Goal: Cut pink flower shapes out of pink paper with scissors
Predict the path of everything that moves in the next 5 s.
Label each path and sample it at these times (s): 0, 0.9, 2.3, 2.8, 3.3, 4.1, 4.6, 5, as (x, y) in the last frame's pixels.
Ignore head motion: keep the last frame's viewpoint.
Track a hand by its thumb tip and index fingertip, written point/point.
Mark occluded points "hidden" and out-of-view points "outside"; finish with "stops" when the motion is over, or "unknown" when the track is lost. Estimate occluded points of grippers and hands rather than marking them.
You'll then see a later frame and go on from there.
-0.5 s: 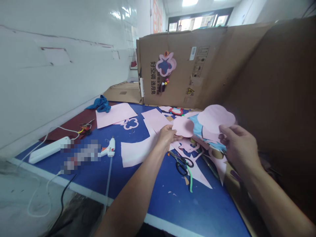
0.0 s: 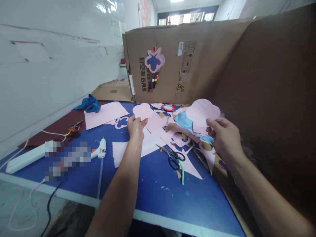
small pink paper flower: (143, 112) (143, 113) hidden (145, 120) stops
large pink paper flower: (203, 114) (202, 114) (188, 120) (182, 123) (169, 122) (164, 117) (160, 115) (161, 118)
right hand: (206, 120)/(208, 123) (206, 120)/(208, 123) (194, 125)/(198, 130) (189, 127)/(193, 132) (179, 137)/(180, 133) (178, 161)/(171, 153) (180, 160)/(169, 148) (179, 165)/(169, 155)

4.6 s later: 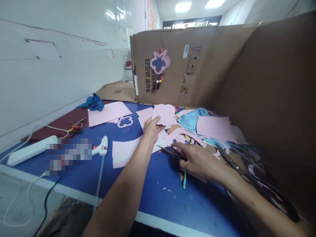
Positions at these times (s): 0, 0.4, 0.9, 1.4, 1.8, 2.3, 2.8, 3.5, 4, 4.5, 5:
large pink paper flower: (164, 115) (165, 118) (166, 122) (167, 121) (173, 119) (175, 117) (173, 115) (165, 114) (180, 120) (191, 125) (187, 124)
small black-handled scissors: (175, 153) (176, 157) (184, 161) (192, 132) (198, 124) (204, 121) (198, 124) (187, 134) (207, 124) (217, 122) (211, 122)
left hand: (160, 116)/(160, 115) (162, 118)/(161, 118) (164, 123)/(163, 122) (165, 122)/(164, 121) (172, 122)/(170, 120) (175, 121)/(171, 118) (170, 118)/(171, 114) (162, 118)/(160, 117) (178, 123)/(176, 121) (188, 127)/(187, 127) (183, 126)/(182, 123)
right hand: (184, 161)/(172, 148) (182, 166)/(172, 155) (191, 170)/(183, 165) (193, 133)/(188, 128) (198, 126)/(197, 122) (204, 119)/(198, 120) (202, 123)/(192, 122) (189, 132)/(182, 134) (197, 127)/(202, 125) (203, 124)/(210, 122) (202, 124)/(204, 123)

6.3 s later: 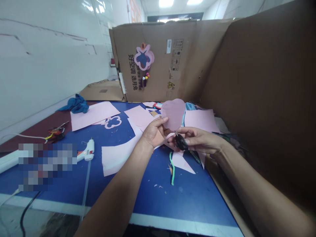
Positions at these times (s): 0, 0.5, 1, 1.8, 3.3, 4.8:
small black-handled scissors: (179, 139) (182, 140) (192, 119) (193, 119) (190, 119) (198, 117)
right hand: (185, 142)/(173, 134) (174, 137)/(175, 135) (186, 117)/(185, 117) (183, 122)/(187, 118) (181, 124)/(186, 120) (188, 119)/(190, 114)

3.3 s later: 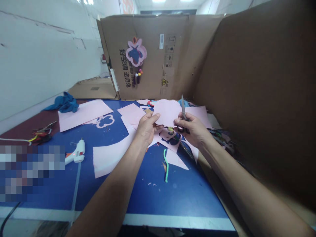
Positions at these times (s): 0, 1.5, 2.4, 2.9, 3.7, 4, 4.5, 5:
large pink paper flower: (167, 113) (169, 117) (169, 123) (170, 126) (169, 129) (170, 128) (169, 128) (171, 132)
small black-handled scissors: (183, 117) (191, 113) (189, 113) (186, 113) (180, 117) (182, 116) (185, 111) (182, 112)
left hand: (162, 113)/(160, 112) (164, 116)/(164, 113) (165, 116)/(163, 119) (168, 116)/(167, 119) (171, 119)/(167, 120) (172, 117)/(172, 121) (169, 119)/(169, 121) (174, 123)/(174, 124)
right hand: (174, 121)/(179, 117) (180, 116)/(183, 111) (180, 116)/(182, 112) (177, 120)/(179, 113) (172, 123)/(174, 117) (172, 121)/(174, 116) (175, 120)/(178, 113) (174, 121)/(175, 116)

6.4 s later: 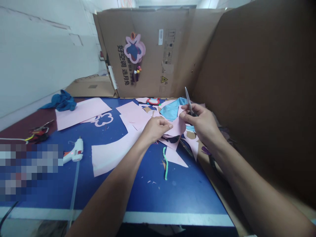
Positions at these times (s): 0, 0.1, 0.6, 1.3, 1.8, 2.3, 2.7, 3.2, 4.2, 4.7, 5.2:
large pink paper flower: (176, 127) (176, 127) (172, 129) (172, 132) (171, 129) (170, 132) (170, 129) (173, 130) (155, 107) (151, 106) (143, 106)
small black-handled scissors: (191, 107) (190, 107) (185, 109) (183, 111) (187, 109) (182, 111) (181, 113) (184, 119) (180, 118) (166, 130) (158, 129)
right hand: (179, 114)/(181, 109) (179, 114)/(181, 109) (176, 116)/(178, 111) (174, 120)/(176, 115) (177, 116)/(180, 113) (173, 120)/(176, 116) (172, 121)/(176, 117) (175, 117)/(180, 119) (176, 112)/(174, 119) (164, 122)/(161, 133) (160, 133)/(155, 131)

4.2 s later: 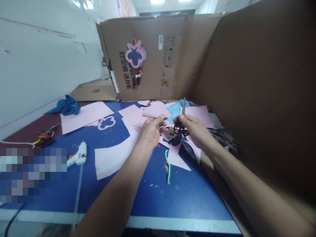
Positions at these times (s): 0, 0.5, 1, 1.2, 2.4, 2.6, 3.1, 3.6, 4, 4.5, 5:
large pink paper flower: (157, 110) (152, 109) (144, 109) (139, 106) (141, 114) stops
small black-handled scissors: (182, 120) (168, 133) (159, 132) (166, 129) (160, 127) (159, 127) (158, 127) (158, 126) (159, 127) (159, 127) (160, 129)
left hand: (167, 115)/(164, 118) (162, 111)/(161, 116) (153, 109)/(154, 113) (148, 107)/(147, 109) (152, 114)/(151, 116) (152, 115)/(150, 116) (152, 115)/(151, 116) stops
right hand: (177, 114)/(175, 122) (165, 125)/(162, 135) (161, 136)/(156, 134) (162, 130)/(159, 128) (160, 131)/(154, 128) (160, 131)/(154, 128) (157, 132)/(154, 127) (156, 132)/(154, 127) (157, 132)/(154, 127) (157, 132)/(154, 128) (156, 134)/(154, 127)

